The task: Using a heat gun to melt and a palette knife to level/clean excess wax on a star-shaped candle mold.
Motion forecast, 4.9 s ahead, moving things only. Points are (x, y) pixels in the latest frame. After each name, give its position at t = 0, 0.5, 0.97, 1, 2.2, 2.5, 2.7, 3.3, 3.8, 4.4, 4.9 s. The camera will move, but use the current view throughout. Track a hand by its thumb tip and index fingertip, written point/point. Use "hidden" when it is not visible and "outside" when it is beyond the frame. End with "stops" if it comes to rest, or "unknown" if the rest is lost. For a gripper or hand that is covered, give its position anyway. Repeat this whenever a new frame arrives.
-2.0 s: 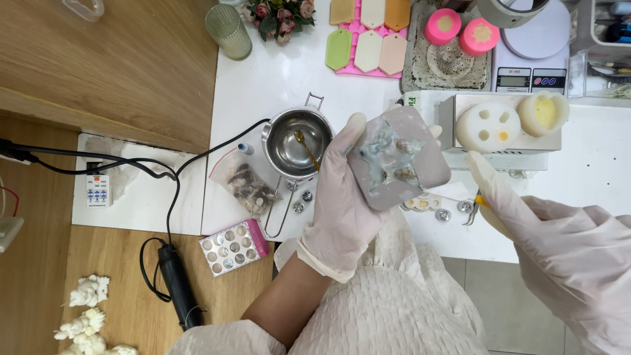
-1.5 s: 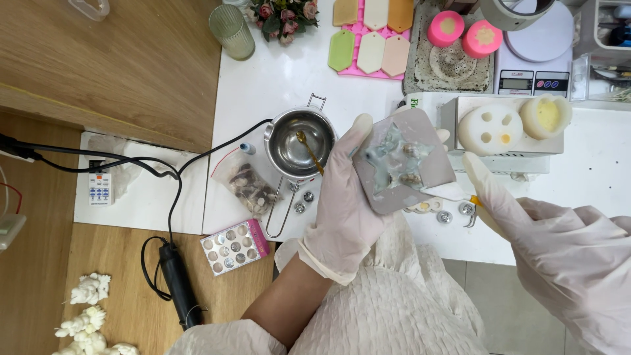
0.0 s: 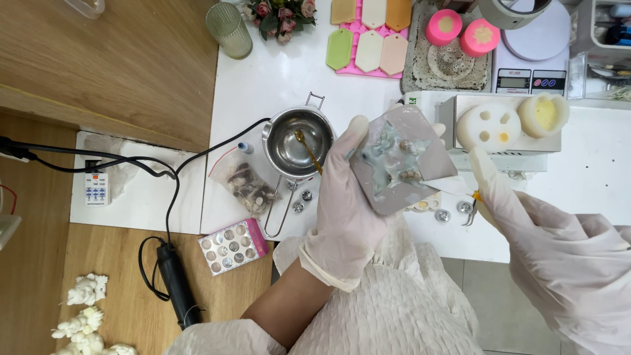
gray square star-shaped candle mold: (402, 160) (405, 160) (402, 158) (403, 158) (402, 159) (402, 159) (401, 159) (404, 162) (401, 154) (393, 144) (388, 143)
palette knife with yellow handle: (473, 193) (466, 190) (455, 192) (453, 192) (483, 194) (480, 200) (470, 196) (462, 196) (454, 197) (442, 201) (459, 206)
left hand: (355, 122)/(407, 111) (357, 124)/(406, 110) (354, 122)/(405, 107) (354, 122)/(404, 107) (351, 123)/(403, 107) (352, 124)/(401, 107) (351, 127)/(399, 108) (356, 127)/(409, 111) (342, 133)/(385, 103) (326, 152)/(350, 92) (323, 179)/(336, 102)
right hand: (518, 235)/(477, 180) (500, 217)/(481, 183) (499, 230)/(465, 181) (497, 231)/(464, 183) (500, 221)/(490, 184) (508, 219)/(479, 173) (517, 230)/(487, 182) (503, 227)/(467, 181) (471, 218)/(456, 171) (470, 228)/(454, 179) (459, 229)/(472, 194)

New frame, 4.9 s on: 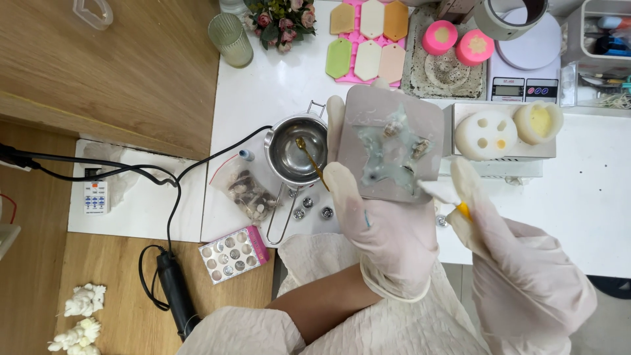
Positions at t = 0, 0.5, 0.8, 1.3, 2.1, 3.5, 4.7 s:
gray square star-shaped candle mold: (391, 144) (394, 149) (397, 150) (390, 145) (386, 131) (384, 128) (389, 124)
palette knife with yellow handle: (459, 205) (457, 213) (429, 216) (426, 205) (418, 190) (415, 194) (402, 187)
left hand: (330, 178)/(340, 105) (308, 174)/(318, 88) (321, 169)/(342, 79) (323, 152)/(353, 81) (331, 133)/(365, 74) (329, 126)/(366, 69) (337, 113)/(380, 74)
right hand: (459, 228)/(471, 193) (475, 246)/(470, 209) (486, 264)/(459, 199) (478, 243)/(457, 195) (456, 227)/(437, 185) (446, 228)/(432, 197) (427, 211)/(422, 198)

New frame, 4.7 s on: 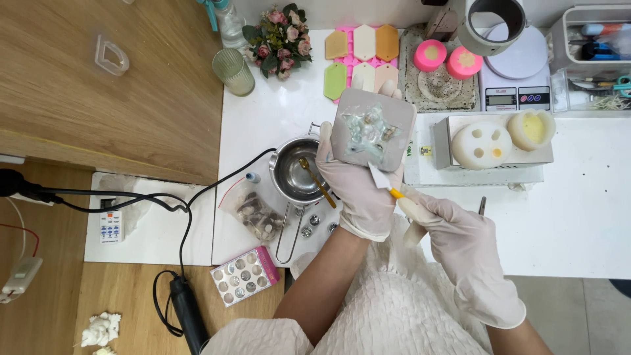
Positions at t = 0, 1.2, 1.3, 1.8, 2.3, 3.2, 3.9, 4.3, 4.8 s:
gray square star-shaped candle mold: (373, 130) (365, 106) (361, 107) (365, 110) (390, 117) (393, 116) (384, 114) (369, 113) (367, 113)
palette knife with yellow handle: (391, 189) (399, 151) (400, 153) (408, 151) (433, 167) (421, 159) (421, 153) (404, 157) (419, 157)
left hand: (324, 123)/(361, 84) (318, 99)/(354, 64) (315, 102)/(350, 64) (317, 108)/(350, 70) (349, 84)/(397, 68) (352, 83)/(404, 69) (338, 92)/(387, 64) (315, 107)/(352, 66) (315, 105)/(352, 64)
right hand: (417, 211)/(411, 199) (415, 166)/(413, 160) (417, 175)/(415, 161) (419, 167)/(415, 167) (459, 165)/(457, 151) (491, 170)/(452, 148) (441, 158)/(440, 157) (425, 168)/(432, 145) (444, 175)/(444, 163)

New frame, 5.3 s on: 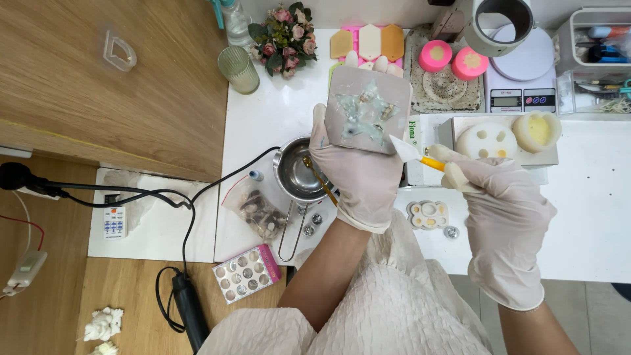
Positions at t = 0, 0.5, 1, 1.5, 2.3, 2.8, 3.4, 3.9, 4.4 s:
gray square star-shaped candle mold: (368, 110) (367, 110) (385, 110) (383, 112) (379, 115) (381, 115) (370, 128) (373, 128) (379, 125)
palette knife with yellow handle: (422, 159) (413, 160) (452, 141) (454, 139) (439, 151) (431, 157) (412, 158) (425, 162) (433, 153)
left hand: (320, 105)/(349, 60) (319, 106)/(348, 58) (330, 93)/(378, 56) (331, 94)/(377, 58) (334, 96)/(378, 62) (337, 98)/(379, 65) (328, 126)/(357, 95) (327, 124)/(358, 92) (330, 120)/(364, 84)
right hand: (447, 175)/(453, 160) (439, 172)/(448, 148) (490, 149)/(487, 128) (490, 146)/(485, 133) (497, 170)/(467, 141) (486, 172)/(462, 152) (459, 186)/(447, 155) (456, 181)/(466, 170) (461, 170)/(464, 164)

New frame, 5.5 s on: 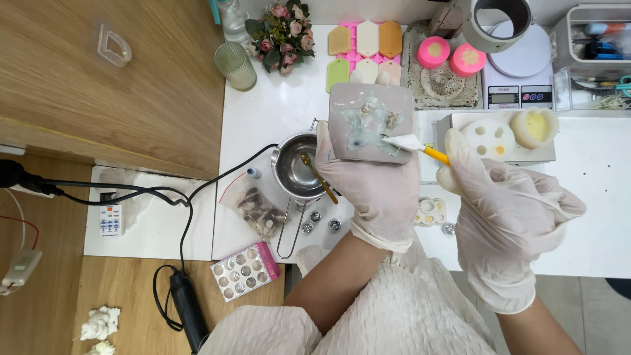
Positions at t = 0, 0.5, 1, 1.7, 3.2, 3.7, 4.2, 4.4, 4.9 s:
gray square star-shaped candle mold: (371, 123) (367, 122) (378, 124) (401, 133) (393, 121) (365, 115) stops
palette knife with yellow handle: (425, 149) (426, 159) (432, 154) (455, 163) (449, 142) (419, 145) (428, 152) (436, 153) (422, 150)
left hand: (317, 122)/(352, 74) (314, 125)/(344, 75) (326, 118)/(363, 73) (353, 112)/(398, 85) (346, 100)/(384, 74) (314, 117)/(347, 68) (310, 118)/(340, 69) (310, 122)/(337, 69) (311, 128)/(335, 72)
right hand: (452, 169)/(481, 172) (453, 172)/(464, 168) (476, 159)/(466, 154) (498, 156)/(501, 152) (493, 147)/(483, 149) (460, 148)/(472, 147) (468, 164)/(476, 159) (465, 162)/(473, 158) (448, 169)/(464, 167)

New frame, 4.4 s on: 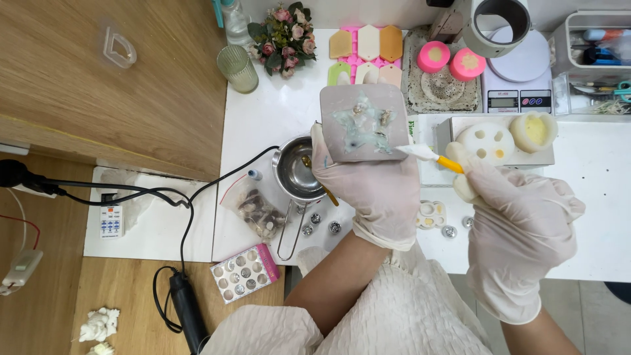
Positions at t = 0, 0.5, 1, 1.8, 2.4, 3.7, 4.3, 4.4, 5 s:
gray square star-shaped candle mold: (364, 123) (365, 125) (365, 125) (370, 125) (367, 128) (393, 131) (384, 132) (383, 132) (386, 127)
palette knife with yellow handle: (438, 159) (424, 156) (426, 151) (420, 158) (424, 166) (460, 156) (432, 162) (435, 160) (499, 141)
left hand: (313, 128)/(340, 75) (313, 134)/(338, 78) (313, 132)/(340, 76) (315, 129)/(347, 78) (317, 128)/(346, 85) (338, 120)/(379, 73) (329, 128)/(365, 79) (328, 128)/(364, 78) (329, 118)/(368, 65)
right hand: (467, 168)/(475, 165) (450, 175)/(466, 174) (449, 167)/(465, 166) (447, 159)/(451, 156) (446, 162)/(448, 161) (483, 166)/(494, 164) (475, 175)/(485, 175) (479, 174)/(491, 171) (489, 173)/(485, 165)

